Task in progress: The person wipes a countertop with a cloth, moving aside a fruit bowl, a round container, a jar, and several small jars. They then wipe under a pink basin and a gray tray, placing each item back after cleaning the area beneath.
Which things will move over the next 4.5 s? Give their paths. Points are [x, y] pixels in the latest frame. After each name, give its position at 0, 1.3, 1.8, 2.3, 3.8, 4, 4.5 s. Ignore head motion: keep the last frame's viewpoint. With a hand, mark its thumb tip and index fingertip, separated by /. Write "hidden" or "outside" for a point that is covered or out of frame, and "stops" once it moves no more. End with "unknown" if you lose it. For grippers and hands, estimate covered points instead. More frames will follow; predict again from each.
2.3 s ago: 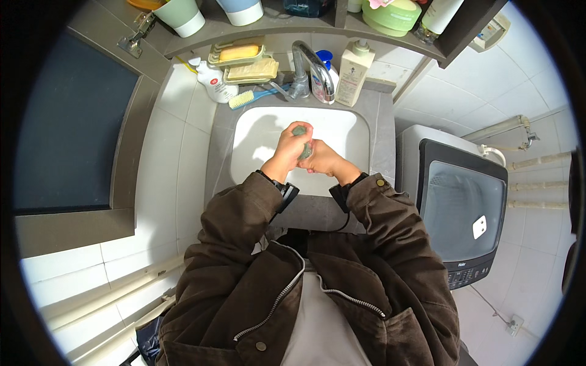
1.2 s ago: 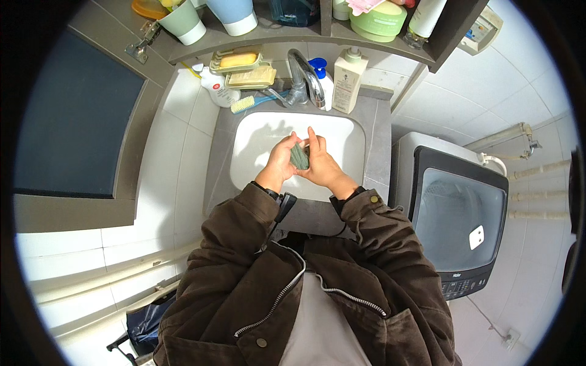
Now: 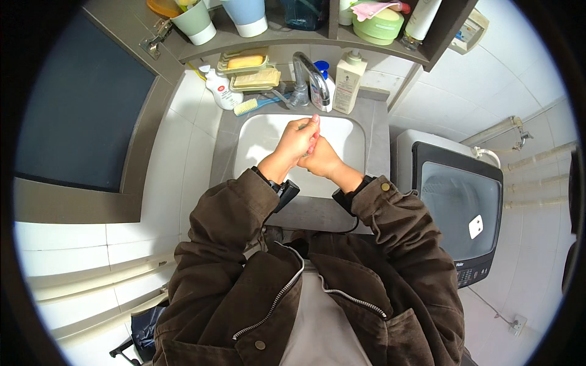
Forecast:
green cloth: hidden hidden [324, 186] [417, 352] outside outside outside
left hand: [316, 115]/[317, 136] [307, 139]/[308, 155] [310, 174]/[301, 147] [411, 349]/[419, 339] outside outside outside
right hand: [293, 159]/[298, 139] [293, 170]/[306, 159] [324, 194]/[339, 173] [419, 360]/[419, 349] outside outside outside

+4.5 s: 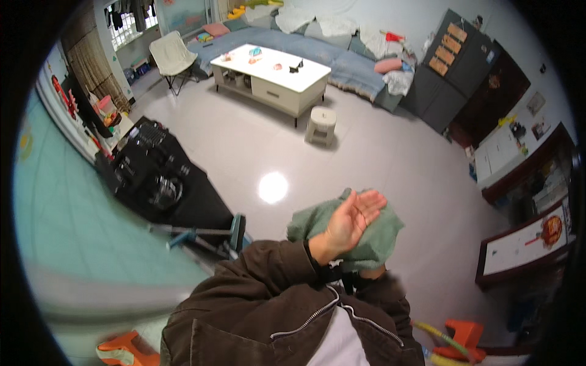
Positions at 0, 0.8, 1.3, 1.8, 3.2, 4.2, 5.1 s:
green cloth: [353, 233] [288, 74] [228, 62] [194, 55] [137, 62] [120, 95] [122, 129]
left hand: [352, 190]/[377, 192] [301, 71]/[292, 60] [224, 58]/[211, 64] [191, 56]/[186, 54] [138, 55]/[132, 61] [129, 100]/[132, 102] [122, 129]/[124, 131]
right hand: [360, 222]/[357, 206] [285, 86]/[284, 78] [222, 61]/[217, 64] [190, 55]/[189, 58] [140, 62]/[137, 66] [118, 95]/[116, 99] [127, 130]/[121, 134]

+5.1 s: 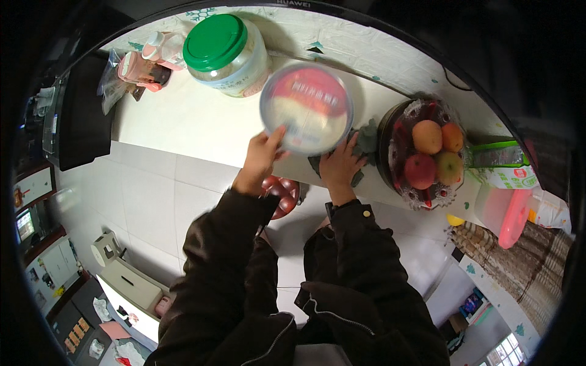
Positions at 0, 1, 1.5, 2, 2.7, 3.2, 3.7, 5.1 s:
green cloth: [355, 148] [291, 110] [360, 110] [342, 161] [418, 220] [414, 211] hidden [387, 130]
round clear container with red label: [307, 108] [217, 223] [257, 177] [322, 90] stops
fruit bowl with apples: [424, 154] [424, 154] [424, 154] [424, 154] [425, 155] [411, 155] [315, 202] [240, 167]
left hand: [281, 128]/[287, 131] [200, 252]/[207, 251] [222, 204]/[231, 201] [289, 107]/[299, 110] [357, 99]/[373, 112] [360, 127]/[375, 132] [238, 213]/[267, 206] [186, 200]/[206, 187]
right hand: [325, 153]/[345, 132] [273, 135]/[271, 115] [343, 116]/[360, 106] [330, 185]/[337, 171] [428, 220]/[426, 210] [432, 192]/[431, 181] [358, 228]/[362, 209] [362, 140]/[365, 124]

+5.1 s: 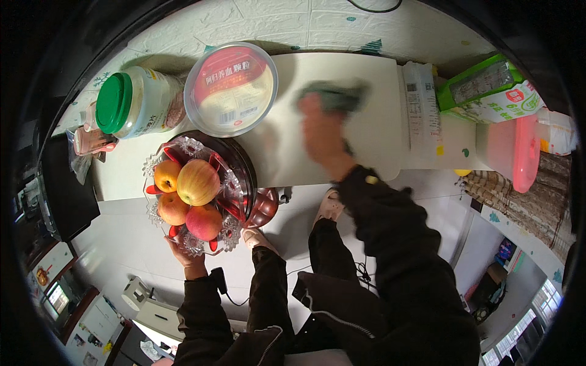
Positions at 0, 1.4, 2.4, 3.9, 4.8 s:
green cloth: [333, 99] [328, 111] [272, 226] [292, 164] [171, 149]
fruit bowl with apples: [199, 191] [196, 187] [208, 203] [353, 99] [353, 99]
left hand: [164, 236]/[180, 218] [162, 229]/[179, 213] [157, 220]/[179, 207] [214, 233]/[229, 221] [130, 255]/[117, 239]
right hand: [309, 120]/[306, 102] [314, 129]/[317, 111] [271, 193]/[271, 176] [301, 183]/[296, 166] [177, 165]/[177, 153]

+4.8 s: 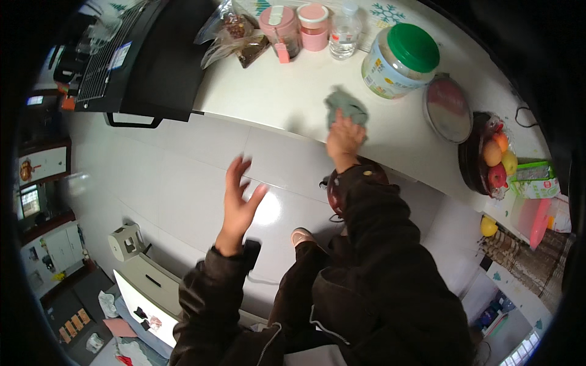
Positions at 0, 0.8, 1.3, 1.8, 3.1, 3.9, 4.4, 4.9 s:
green cloth: [345, 110] [400, 137] [361, 84] [360, 89] [418, 150] [432, 163] [350, 73] [320, 102]
large jar with green lid: [399, 61] [384, 73] [243, 174] hidden [400, 66] [410, 64] stops
clear water bottle: [344, 33] [344, 33] [344, 33] [344, 33] [344, 33] [353, 32] [273, 84] [227, 120]
left hand: [267, 190]/[243, 160] [384, 99]/[386, 40] [246, 209]/[220, 142] unknown
right hand: [343, 127]/[347, 116] [384, 140]/[393, 123] [350, 93]/[346, 81] [351, 105]/[349, 90] [407, 164]/[409, 157] [419, 166]/[427, 162] [339, 81]/[349, 74] [329, 107]/[328, 97]

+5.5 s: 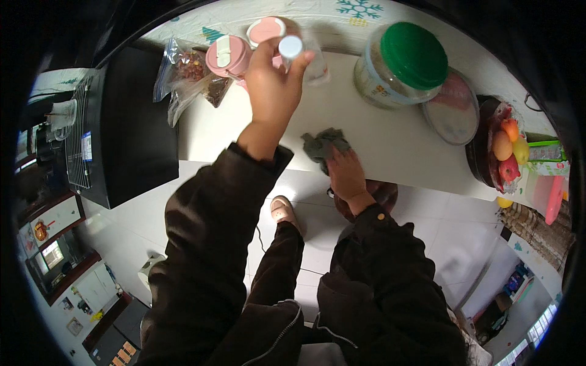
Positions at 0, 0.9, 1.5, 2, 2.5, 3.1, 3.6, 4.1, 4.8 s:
green cloth: [326, 147] [358, 133] [295, 76] [292, 75] [297, 151] [300, 138] [262, 61] [264, 72] [243, 131]
clear water bottle: [302, 59] [332, 40] stops
pink cup with white-rimmed lid: [266, 36] [289, 61] [214, 220] [209, 172] [291, 49] [296, 45] stops
tumbler with pink flip lid: [230, 59] [230, 59] [230, 59] [230, 59] [230, 59] [240, 63] [200, 220] [196, 229] [179, 176]
left hand: [312, 54]/[285, 41] [298, 79]/[281, 44] [220, 233]/[185, 214] [224, 186]/[179, 157] [305, 59]/[274, 26] [249, 77]/[222, 42] [208, 235]/[173, 212] [204, 245]/[169, 228] [191, 191]/[149, 168]
right hand: [330, 166]/[328, 157] [346, 152]/[352, 138] [298, 95]/[292, 86] [293, 100]/[291, 89] [302, 167]/[299, 161] [299, 156]/[301, 146] [256, 70]/[259, 56] [261, 91]/[259, 81] [253, 144]/[250, 139]

